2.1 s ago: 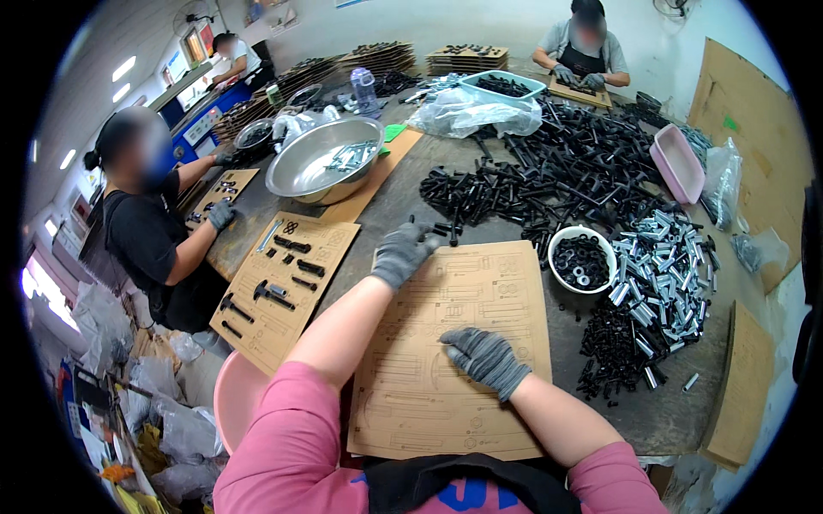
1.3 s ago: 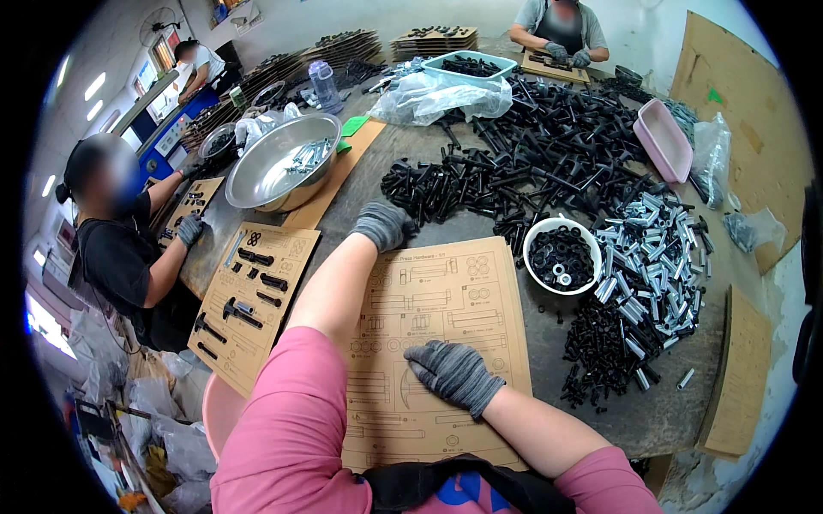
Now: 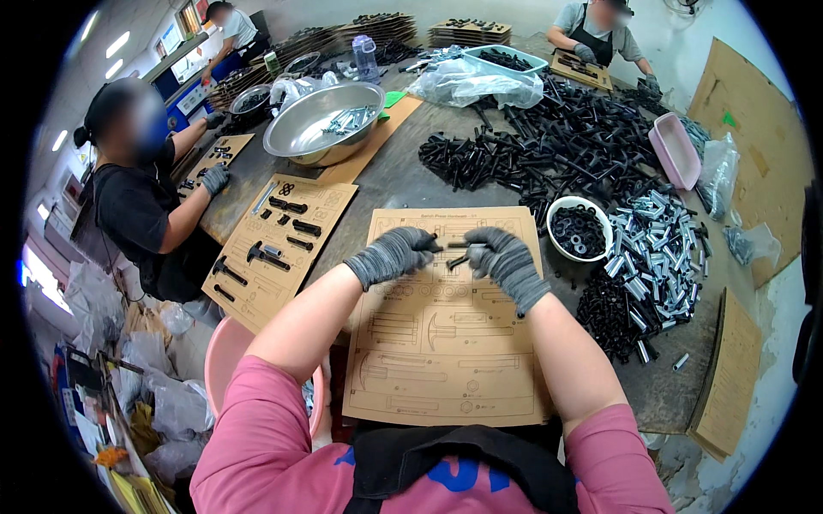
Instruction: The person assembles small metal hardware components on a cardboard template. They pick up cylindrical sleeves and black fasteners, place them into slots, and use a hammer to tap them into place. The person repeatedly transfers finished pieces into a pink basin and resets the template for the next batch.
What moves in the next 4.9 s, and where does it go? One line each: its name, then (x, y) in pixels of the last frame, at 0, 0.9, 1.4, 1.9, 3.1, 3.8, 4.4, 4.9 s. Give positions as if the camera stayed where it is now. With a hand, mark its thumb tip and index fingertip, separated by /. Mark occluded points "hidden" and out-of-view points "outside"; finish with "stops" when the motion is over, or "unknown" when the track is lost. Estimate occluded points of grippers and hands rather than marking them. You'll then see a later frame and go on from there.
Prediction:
silver metal sleeve: hidden hidden hidden hidden (505, 294) (466, 317) stops
left hand: (429, 261)/(432, 254) (426, 246)/(428, 234) (414, 257)/(417, 241) (414, 258)/(422, 243) (437, 290)/(435, 283) (433, 290)/(432, 284) (430, 293)/(430, 288) (431, 296)/(432, 291)
right hand: (470, 251)/(466, 239) (476, 265)/(475, 247) (469, 256)/(467, 245) (461, 256)/(461, 243) (512, 295)/(512, 283) (556, 292)/(557, 279) (641, 217)/(638, 195) (629, 202)/(630, 203)

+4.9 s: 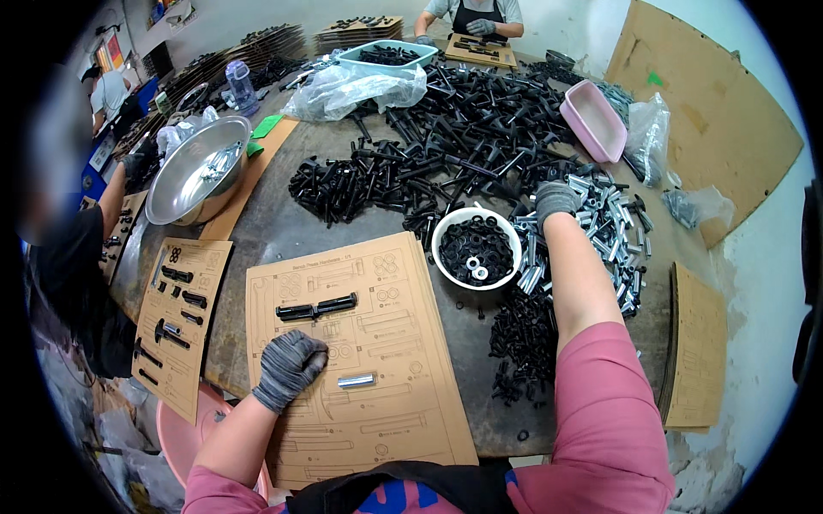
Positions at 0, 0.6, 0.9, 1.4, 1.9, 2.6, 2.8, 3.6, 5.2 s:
black T-head bolt: hidden hidden (607, 239) (352, 392) (365, 383) (361, 392) stops
black T-head bolt: hidden hidden (598, 248) (362, 413) (443, 378) (302, 432) (306, 434) (319, 441) (319, 441)
left hand: (324, 354)/(323, 349) (326, 353)/(324, 347) (325, 350)/(322, 345) (314, 372)/(314, 354) (342, 396)/(333, 379) (282, 440)/(279, 413) (289, 452)/(280, 422) (298, 431)/(291, 402) (439, 392)/(445, 343)
right hand: (547, 192)/(549, 191) (611, 211)/(610, 203) (633, 250)/(633, 241) (402, 386)/(395, 376) (488, 370)/(481, 358) (351, 434)/(342, 417) (353, 438)/(349, 422) (536, 383)/(538, 368) (464, 360)/(464, 344)

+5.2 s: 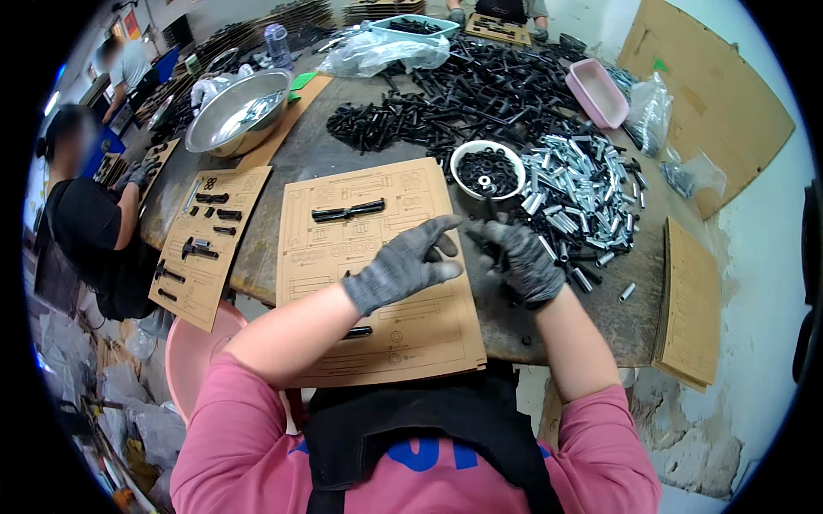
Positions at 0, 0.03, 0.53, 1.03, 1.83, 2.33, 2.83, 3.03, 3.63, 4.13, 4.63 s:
pair of long black bolts: (484, 239) (460, 245) (380, 225) (412, 215) stops
single black bolt: hidden hidden (407, 220) (446, 229) (421, 248) (421, 245) (423, 240) (419, 240) stops
black hex bolt: hidden hidden hidden hidden hidden hidden hidden (468, 239) (341, 369) (337, 366) (344, 365)
left hand: (454, 267)/(460, 225) (450, 257)/(454, 225) (385, 213)/(385, 206) (394, 218)/(397, 207) (396, 222)/(398, 212) (401, 228)/(404, 210) (409, 248)/(412, 239) (398, 248)/(407, 235) (381, 244)/(389, 233) (380, 243)/(388, 234) (452, 266)/(461, 248)
right hand: (475, 239)/(475, 230) (465, 235)/(463, 227) (423, 223)/(424, 213) (448, 232)/(454, 225) (444, 221)/(436, 204) (449, 226)/(444, 213) (481, 220)/(484, 218) (457, 245)/(467, 245) (358, 370)/(359, 358) (356, 369)/(357, 355) (538, 311)/(545, 298)

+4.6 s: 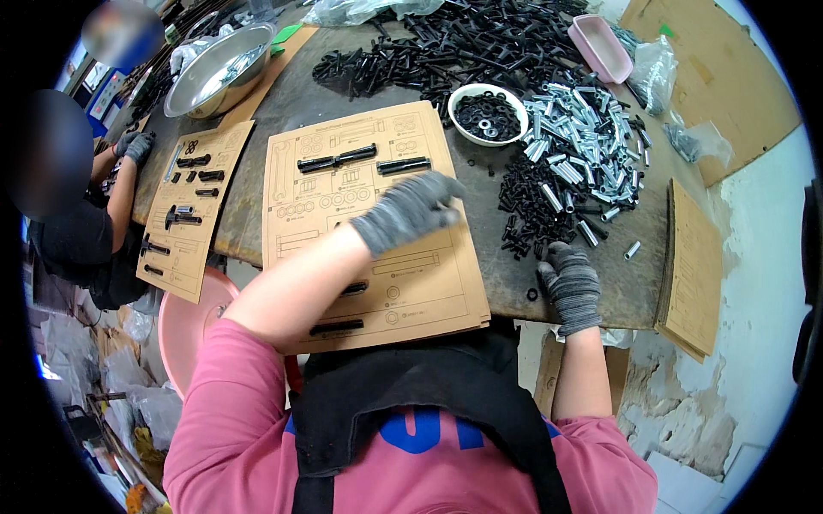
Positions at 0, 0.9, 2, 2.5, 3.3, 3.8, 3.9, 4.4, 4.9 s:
bunch of small black screws: hidden hidden (349, 179) (331, 179) (354, 176) stops
left hand: (451, 214)/(460, 195) (488, 235)/(494, 226) (336, 183)/(345, 166) (327, 181)/(331, 162) (358, 185)/(356, 173) (358, 185)/(354, 167) (367, 184)/(362, 165) (496, 241)/(503, 227) (475, 216)/(485, 213)
right hand: (542, 264)/(549, 251) (520, 260)/(523, 250) (380, 171)/(377, 169) (346, 182)/(347, 177) (376, 163)/(373, 159) (472, 169)/(472, 162) (517, 192)/(518, 183) (521, 253)/(517, 242) (520, 262)/(516, 257)

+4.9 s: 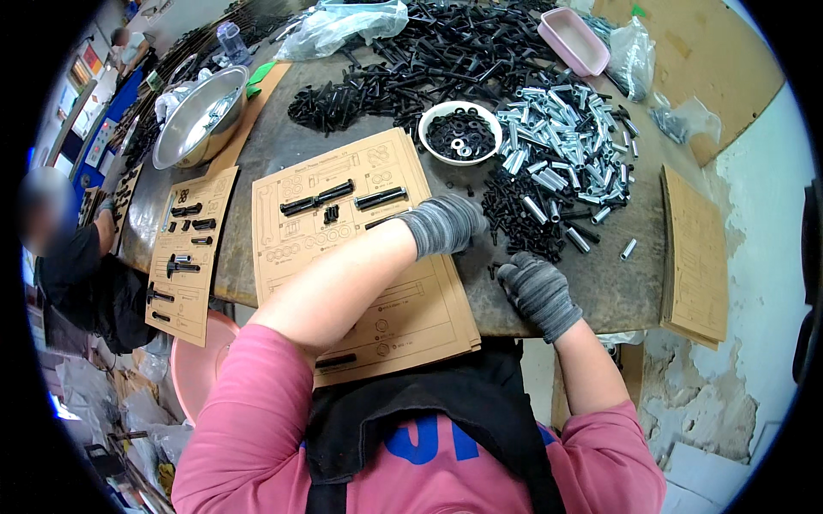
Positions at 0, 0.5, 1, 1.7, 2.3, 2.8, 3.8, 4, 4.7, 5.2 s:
bunch of small black screws: (494, 270) (494, 270) (495, 270) (287, 232) (302, 233) (304, 225) (291, 229) stops
flat silver wrench: hidden hidden hidden hidden hidden hidden hidden hidden (224, 379) (276, 291)
left hand: (461, 237)/(470, 233) (454, 244)/(458, 240) (434, 230)/(432, 216) (285, 240)/(285, 224) (295, 247)/(295, 227) (303, 234)/(302, 219) (243, 376)/(245, 384) (258, 372)/(263, 379) (231, 382)/(235, 376) (283, 314)/(295, 303)
right hand: (510, 278)/(507, 274) (509, 277)/(507, 272) (513, 278)/(511, 275) (301, 229)/(296, 229) (317, 220)/(317, 216) (322, 217)/(319, 210) (362, 251)/(352, 243) (379, 252)/(370, 244) (336, 295)/(328, 288) (301, 283)/(299, 269)

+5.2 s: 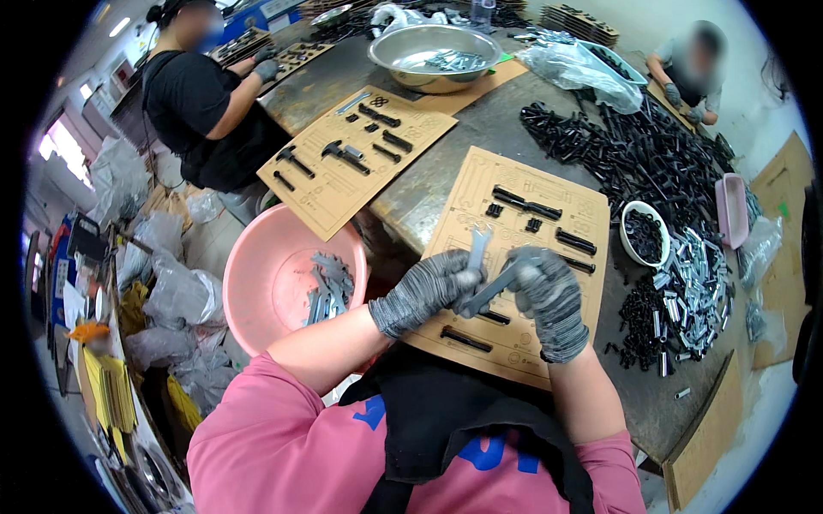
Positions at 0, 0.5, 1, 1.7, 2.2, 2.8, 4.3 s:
flat silver wrench: (477, 254) (487, 243) (515, 263) (461, 164) (474, 176) (476, 172) hidden
left hand: (476, 278)/(480, 275) (483, 240)/(491, 228) (509, 267)/(512, 233) (456, 175)/(452, 164) (469, 186)/(461, 178) (477, 190)/(467, 179) (497, 171)/(501, 168)
right hand: (519, 267)/(516, 254) (512, 276)/(511, 250) (540, 277)/(537, 272) (646, 224)/(642, 214) (638, 224)/(639, 218) (635, 204)/(635, 202) (524, 179)/(524, 180)

